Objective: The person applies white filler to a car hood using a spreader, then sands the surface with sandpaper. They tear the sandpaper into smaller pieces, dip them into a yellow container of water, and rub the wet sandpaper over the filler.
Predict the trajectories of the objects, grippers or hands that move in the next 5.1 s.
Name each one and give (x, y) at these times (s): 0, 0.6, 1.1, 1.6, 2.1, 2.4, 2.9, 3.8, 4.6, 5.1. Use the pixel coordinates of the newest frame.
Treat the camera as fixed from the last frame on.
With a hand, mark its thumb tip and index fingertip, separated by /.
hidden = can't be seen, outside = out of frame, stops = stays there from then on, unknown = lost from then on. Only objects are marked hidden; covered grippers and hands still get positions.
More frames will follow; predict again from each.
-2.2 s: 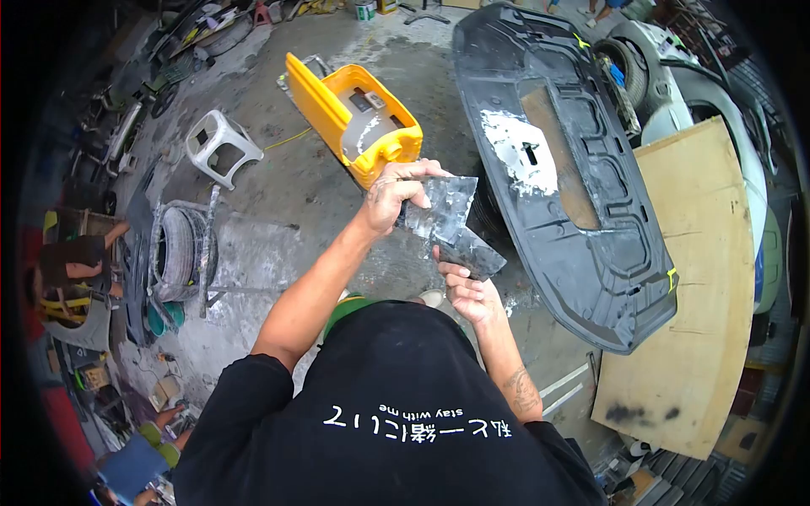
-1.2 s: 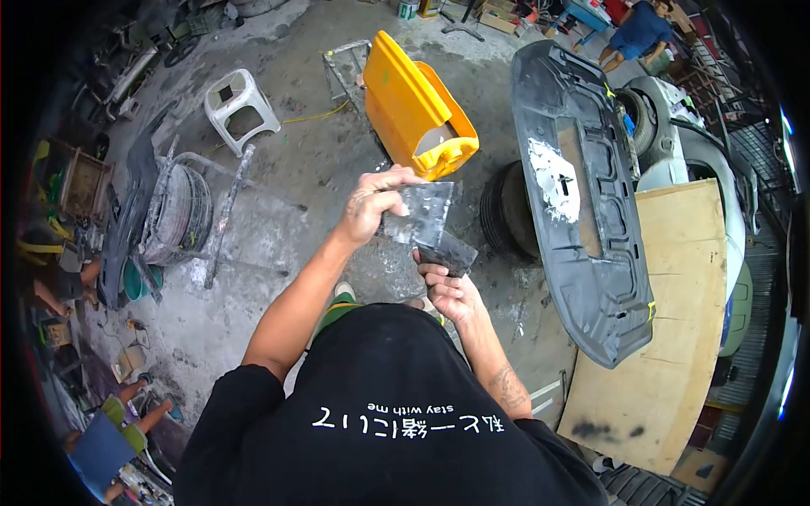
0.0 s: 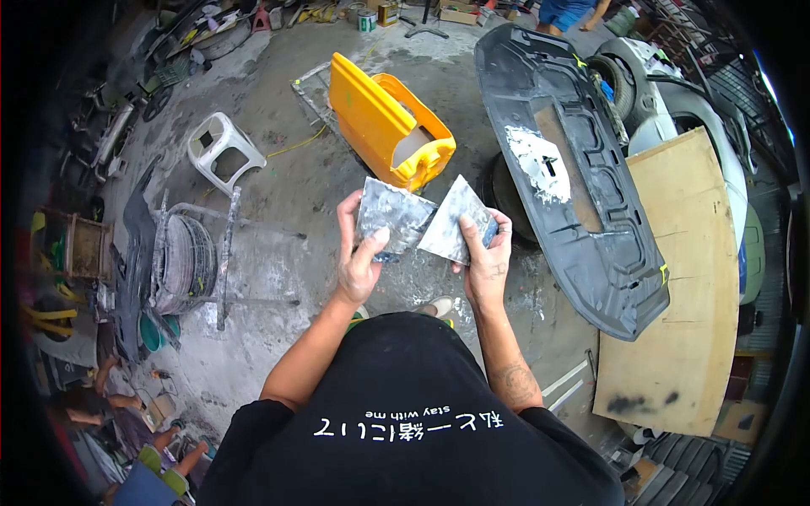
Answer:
metal spreader with black grip: (392, 220) (395, 231) (393, 245) (411, 263) (478, 247) (564, 234) (574, 251) (613, 249) (528, 238) (494, 239)
metal spreader with blue grip: (458, 224) (456, 228) (448, 228) (449, 232) (572, 266) (584, 270) (597, 260) (618, 264) (633, 256) (625, 239)
left hand: (383, 233)/(371, 188) (393, 248)/(379, 198) (416, 266)/(398, 219) (423, 285)/(419, 241) (489, 265)/(490, 238) (553, 243)/(574, 231) (558, 249)/(587, 249) (603, 256)/(626, 246) (516, 249)/(531, 233) (484, 252)/(501, 229)
right hand: (467, 215)/(484, 209) (459, 223)/(485, 214) (446, 223)/(473, 209) (449, 225)/(478, 209) (580, 262)/(589, 266) (589, 268)/(598, 266) (601, 255)/(609, 256) (629, 262)/(628, 268) (642, 253)/(640, 252) (635, 235)/(630, 233)

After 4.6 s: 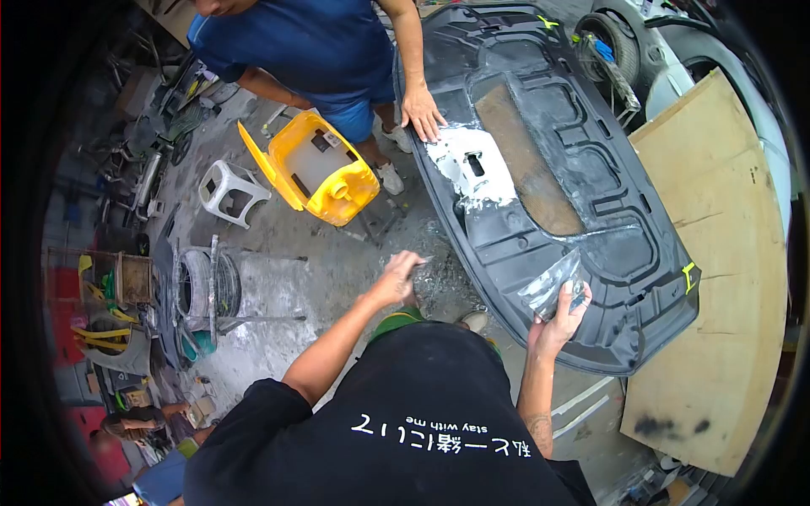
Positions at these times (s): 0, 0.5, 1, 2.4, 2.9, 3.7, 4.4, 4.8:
metal spreader with black grip: (419, 264) (378, 270) (463, 250) (461, 292) (471, 274) (460, 285) (373, 307) (286, 339)
metal spreader with blue grip: (556, 286) (538, 261) (511, 255) (534, 275) (535, 271) (549, 220) (431, 271) (311, 302)
left hand: (404, 279)/(422, 259) (367, 284)/(383, 259) (443, 247)/(487, 236) (450, 291)/(456, 274) (461, 275)/(466, 253) (443, 290)/(446, 270) (371, 318)/(368, 285) (290, 350)/(291, 332)
right hand: (570, 281)/(578, 276) (554, 253)/(553, 249) (522, 246)/(518, 251) (550, 255)/(543, 245) (552, 250)/(548, 248) (571, 196)/(559, 195) (459, 259)/(450, 259) (315, 289)/(323, 288)

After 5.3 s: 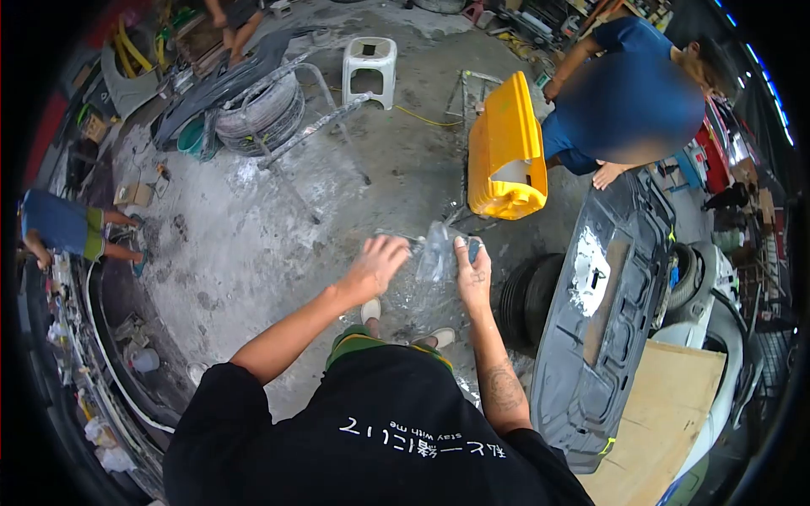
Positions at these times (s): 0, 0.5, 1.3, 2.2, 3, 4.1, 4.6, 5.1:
metal spreader with black grip: (402, 240) (302, 289) (375, 255) (456, 229) (489, 258) (568, 330) (561, 318) (566, 318)
metal spreader with blue grip: (443, 253) (485, 345) (465, 433) (465, 414) (565, 402) (568, 392) (569, 385) (567, 382)
left hand: (388, 266)/(409, 255) (309, 282)/(313, 268) (385, 249)/(383, 237) (466, 226)/(467, 217) (499, 255)/(495, 239) (575, 323)/(573, 322) (567, 311)/(564, 309) (571, 311)/(569, 310)
right hand: (459, 237)/(457, 241) (500, 337)/(496, 340) (478, 433)/(472, 434) (479, 421)/(473, 420) (575, 408)/(570, 403) (578, 396)/(575, 390) (578, 387)/(575, 379) (577, 385)/(574, 378)

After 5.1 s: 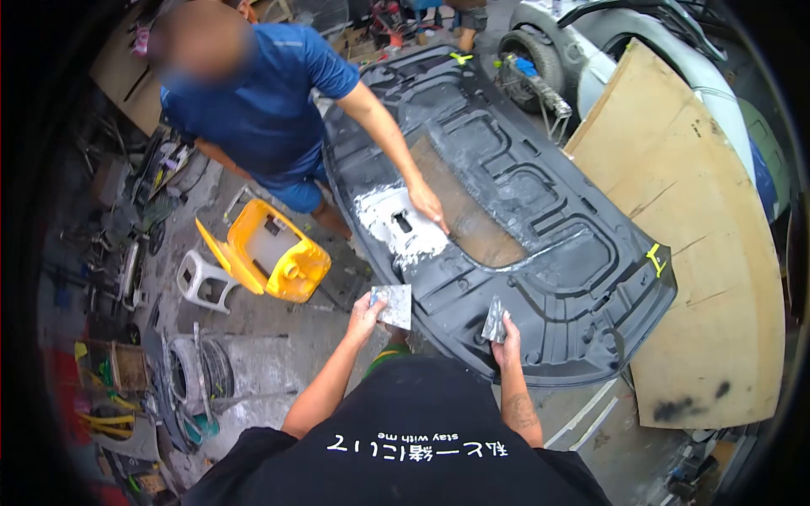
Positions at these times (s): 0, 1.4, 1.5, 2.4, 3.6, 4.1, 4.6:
metal spreader with black grip: (392, 305) (457, 241) (459, 243) (433, 256) (437, 285) (434, 288) (401, 302)
metal spreader with blue grip: (494, 321) (490, 289) (489, 292) (485, 287) (492, 289) (483, 288) (457, 294)
left hand: (385, 298)/(388, 295) (453, 232)/(448, 218) (457, 233)/(449, 218) (430, 258)/(426, 246) (456, 302)/(431, 257) (448, 304)/(437, 262) (421, 315)/(400, 271)
right hand: (507, 311)/(499, 307) (476, 293)/(459, 281) (473, 296)/(454, 286) (509, 275)/(511, 275) (492, 280)/(490, 276) (490, 277)/(486, 275) (463, 282)/(461, 280)

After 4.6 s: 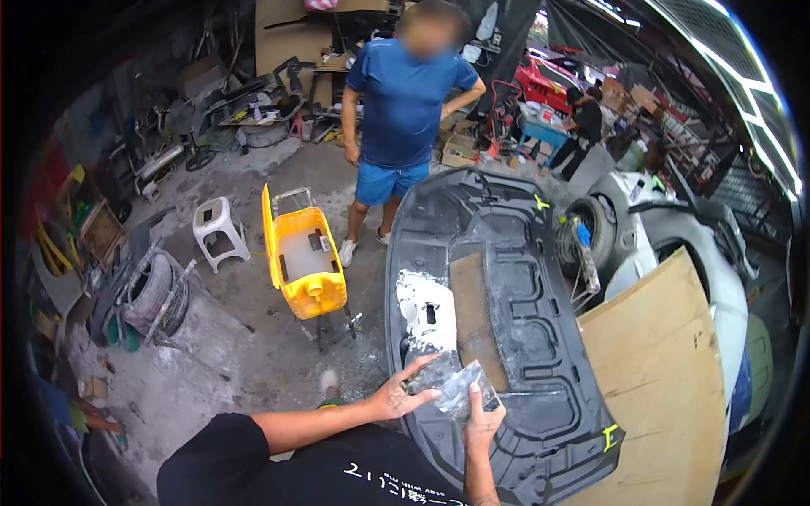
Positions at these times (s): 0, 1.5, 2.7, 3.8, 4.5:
metal spreader with black grip: (428, 376) (199, 446) (232, 366) (227, 397) (209, 370)
metal spreader with blue grip: (466, 391) (210, 419) (250, 392) (229, 393) (257, 403)
left hand: (438, 392)/(440, 354) (200, 450)/(201, 436) (224, 334)/(250, 356) (212, 359)/(242, 367) (214, 351)/(190, 345)
right hand: (476, 384)/(473, 382) (202, 411)/(205, 410) (249, 380)/(249, 372) (226, 383)/(226, 373) (250, 384)/(252, 376)

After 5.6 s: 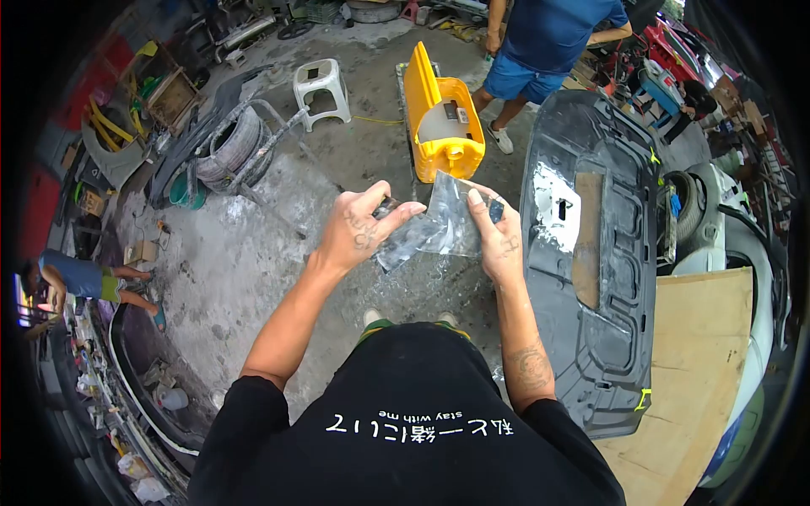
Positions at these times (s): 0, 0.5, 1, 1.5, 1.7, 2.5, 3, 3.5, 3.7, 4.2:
metal spreader with black grip: (405, 237) (405, 232) (409, 241) (407, 258) (395, 207) (410, 215) (400, 215) (383, 217) (400, 236) (417, 217)
metal spreader with blue grip: (458, 216) (456, 230) (450, 228) (469, 212) (457, 227) (457, 242) (451, 244) (462, 257) (465, 267) (507, 227)
left hand: (414, 208)/(379, 211) (418, 208)/(380, 210) (425, 220)/(385, 219) (427, 246)/(388, 234) (408, 172)/(369, 180) (426, 192)/(388, 192) (415, 191)/(378, 192) (399, 186)/(363, 185) (426, 219)/(391, 200) (411, 178)/(387, 196)
right hand: (470, 192)/(461, 185) (463, 205)/(451, 198) (456, 202)/(445, 197) (480, 184)/(463, 181) (468, 197)/(452, 195) (469, 192)/(444, 204) (462, 198)/(442, 211) (459, 208)/(463, 232) (447, 224)/(457, 242) (494, 209)/(492, 230)

